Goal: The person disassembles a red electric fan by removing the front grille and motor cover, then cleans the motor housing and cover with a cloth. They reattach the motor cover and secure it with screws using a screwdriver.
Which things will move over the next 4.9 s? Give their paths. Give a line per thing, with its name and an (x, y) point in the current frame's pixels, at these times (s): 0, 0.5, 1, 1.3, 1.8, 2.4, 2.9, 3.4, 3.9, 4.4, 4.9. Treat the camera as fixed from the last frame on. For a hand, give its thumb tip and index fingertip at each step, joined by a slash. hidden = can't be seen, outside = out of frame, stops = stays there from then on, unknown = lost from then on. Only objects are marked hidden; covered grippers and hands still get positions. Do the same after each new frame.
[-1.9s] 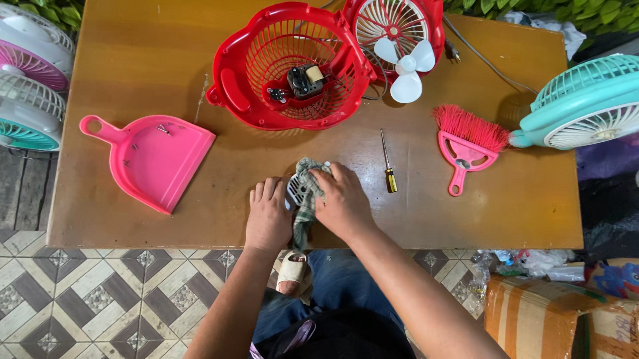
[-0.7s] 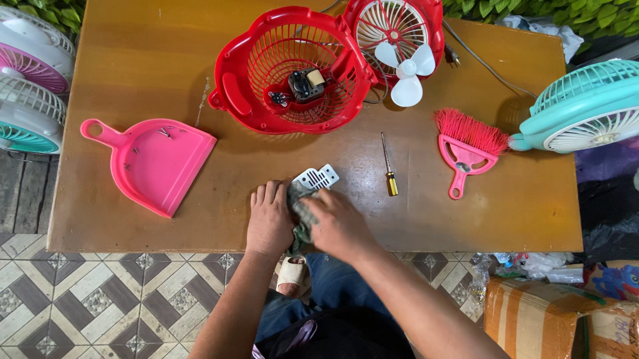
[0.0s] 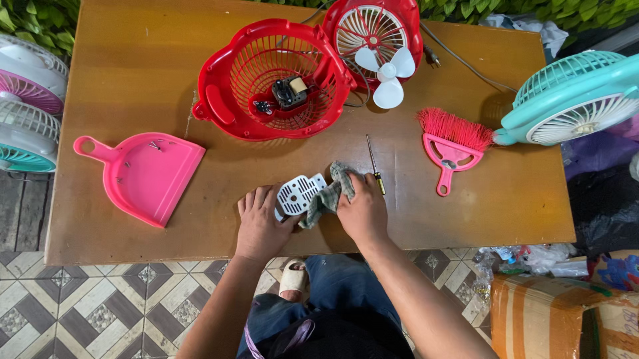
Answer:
grey-green checked cloth: (332, 191) (312, 241) (332, 191) (297, 212) (305, 217) (309, 201) (310, 215) (317, 201) (315, 200) (309, 229) (317, 226)
white slotted motor cover: (298, 194) (291, 193) (281, 200) (281, 203) (281, 206) (281, 207) (282, 205) (287, 206) (284, 206) (283, 205) (284, 195)
left hand: (297, 219)/(282, 183) (304, 207)/(270, 176) (287, 224)/(263, 188) (281, 229)/(263, 191) (293, 225)/(259, 193) (289, 225)/(259, 194) (293, 224)/(261, 194) (293, 225)/(263, 194) (290, 225)/(261, 195) (292, 224)/(258, 193) (264, 183)/(271, 207)
right hand: (341, 194)/(344, 175) (318, 244)/(313, 218) (332, 201)/(335, 180) (312, 216)/(303, 188) (321, 214)/(307, 189) (320, 210)/(305, 187) (325, 220)/(307, 195) (329, 207)/(320, 178) (326, 210)/(317, 182) (325, 226)/(312, 200) (331, 228)/(323, 200)

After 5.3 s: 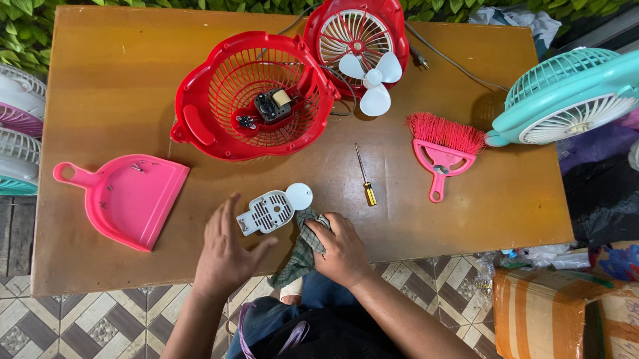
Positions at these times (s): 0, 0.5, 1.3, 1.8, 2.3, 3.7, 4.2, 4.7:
grey-green checked cloth: (303, 247) (317, 231) (298, 220) (300, 228) (305, 214) (263, 227) (266, 248) (264, 237)
white slotted motor cover: (272, 210) (273, 219) (270, 220) (272, 219) (270, 219) (270, 211) (267, 213) (259, 228)
left hand: (272, 236)/(232, 196) (275, 244)/(250, 207) (275, 245)/(253, 207) (275, 244)/(252, 206) (275, 243)/(251, 207) (259, 246)/(249, 209) (254, 249)/(249, 211) (263, 246)/(249, 210)
right hand: (317, 248)/(308, 220) (324, 231)/(321, 212) (311, 218)/(301, 191) (315, 230)/(307, 201) (317, 218)/(315, 194) (265, 238)/(270, 218) (276, 251)/(261, 236) (276, 246)/(266, 222)

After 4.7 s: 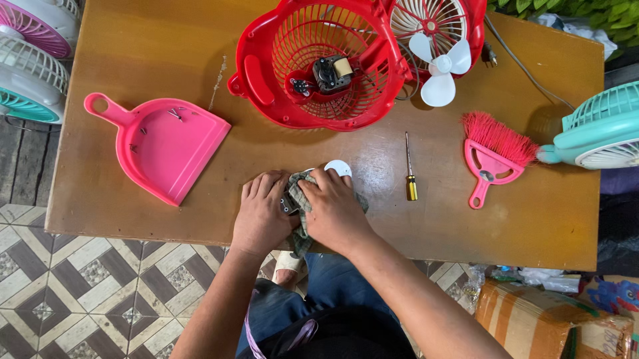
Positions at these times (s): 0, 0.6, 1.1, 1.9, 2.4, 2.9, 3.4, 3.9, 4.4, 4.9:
grey-green checked cloth: (301, 204) (311, 194) (311, 213) (296, 203) (389, 242) (413, 235) (443, 171) (495, 169) (269, 130) (312, 169)
white slotted motor cover: (298, 194) (296, 195) (304, 191) (306, 186) (307, 186) (391, 197) (445, 117) (435, 118) stops
red rear fan housing with motor: (321, 64) (321, 64) (321, 64) (321, 64) (321, 64) (321, 64) (324, 51) (314, 115) (311, 123) (319, 132)
left hand: (296, 213)/(289, 174) (304, 215)/(290, 175) (304, 217)/(290, 176) (287, 214)/(288, 178) (309, 211)/(284, 172) (388, 224)/(380, 170) (315, 101)/(325, 119) (279, 156)/(292, 165) (250, 158)/(258, 167) (254, 163)/(261, 173)
right hand: (311, 215)/(304, 189) (321, 202)/(314, 176) (321, 205)/(323, 191) (306, 220)/(304, 201) (408, 220)/(405, 221) (425, 190)/(416, 187) (471, 137)/(461, 139) (518, 141)/(497, 128) (275, 138)/(269, 108) (343, 180)/(327, 180)

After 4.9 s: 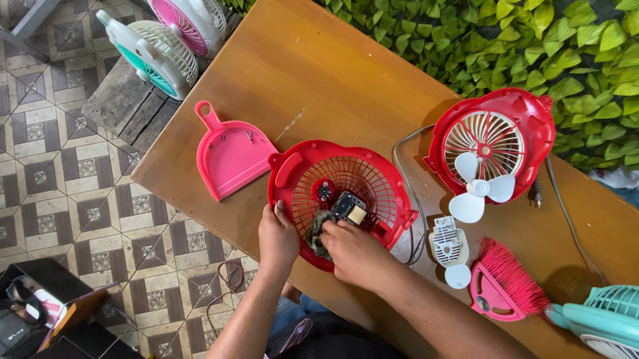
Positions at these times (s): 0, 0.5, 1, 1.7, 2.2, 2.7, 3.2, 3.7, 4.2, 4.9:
grey-green checked cloth: (319, 231) (311, 198) (321, 177) (376, 200) (398, 195) (411, 199) (416, 232) (310, 233) (298, 189) (328, 236)
red rear fan housing with motor: (341, 202) (346, 200) (338, 209) (343, 212) (343, 212) (346, 213) (357, 218) (353, 216) (354, 210) (356, 204)
left hand: (279, 201)/(282, 210) (281, 195)/(283, 204) (297, 195)/(279, 198) (297, 208)/(282, 202) (297, 207)/(283, 203) (299, 210)/(285, 208) (308, 213)/(293, 211) (288, 204)/(298, 207) (283, 201)/(293, 193) (280, 193)/(295, 192)
right hand: (339, 254)/(327, 246) (310, 225)/(305, 199) (350, 209)/(325, 190) (371, 238)/(373, 232) (380, 234)/(376, 212) (381, 221)/(381, 210) (375, 263)/(375, 251) (312, 261)/(312, 243) (294, 215)/(295, 191) (335, 253)/(331, 236)

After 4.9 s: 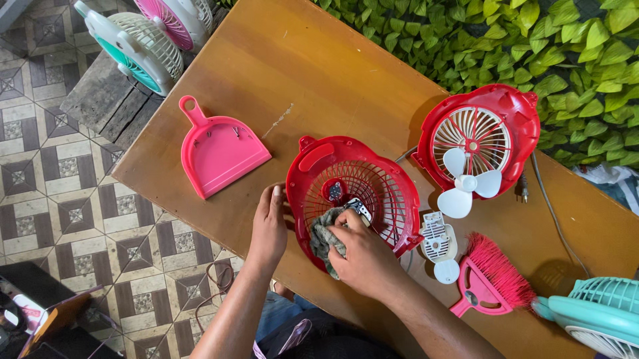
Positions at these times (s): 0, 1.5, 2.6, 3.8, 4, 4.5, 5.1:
grey-green checked cloth: (326, 234) (440, 225) (344, 182) (387, 192) (389, 200) (382, 235) (314, 210)
left hand: (277, 191)/(291, 190) (318, 238)/(318, 229) (318, 236)/(317, 238) (317, 240)/(316, 233) (317, 238)/(317, 233) (317, 238)/(315, 231) (302, 227)/(311, 219)
right hand: (333, 250)/(328, 234) (459, 230)/(468, 211) (307, 187)/(311, 181) (398, 209)/(403, 183) (401, 221)/(409, 213) (390, 252)/(402, 255) (313, 225)/(319, 205)

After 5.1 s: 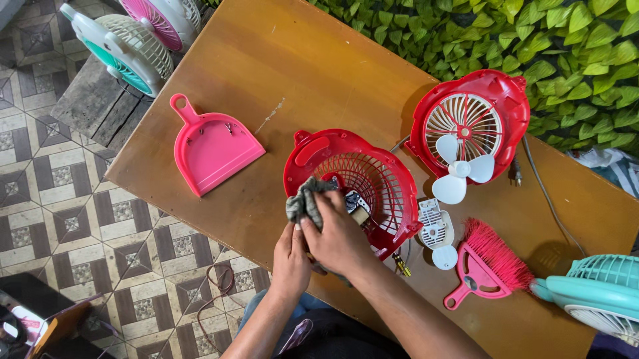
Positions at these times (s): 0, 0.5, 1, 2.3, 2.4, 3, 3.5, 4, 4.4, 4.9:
grey-green checked cloth: (309, 201) (322, 232) (458, 259) (437, 272) (437, 272) (437, 272) (437, 272) (454, 274) (468, 293) (468, 293)
red rear fan housing with motor: (351, 195) (351, 191) (334, 182) (325, 185) (324, 183) (332, 179) (327, 181) (327, 179) (330, 178) (333, 178)
yellow-handled screwdriver: (399, 262) (399, 262) (399, 262) (399, 262) (399, 262) (399, 262) (399, 262) (399, 262) (399, 262) (410, 275)
left hand: (298, 220)/(307, 212) (299, 218)/(306, 206) (292, 211)/(295, 195) (286, 219)/(294, 219) (284, 218)/(292, 218) (293, 218)/(299, 214) (287, 216)/(292, 211) (289, 215)/(294, 215) (291, 224)/(295, 223) (263, 183)/(277, 182)
right hand: (308, 216)/(314, 196) (331, 249)/(337, 244) (467, 263)/(469, 254) outside outside outside (427, 296)/(454, 287) (437, 300)/(447, 289) (422, 293)/(444, 283) (404, 280)/(417, 273)

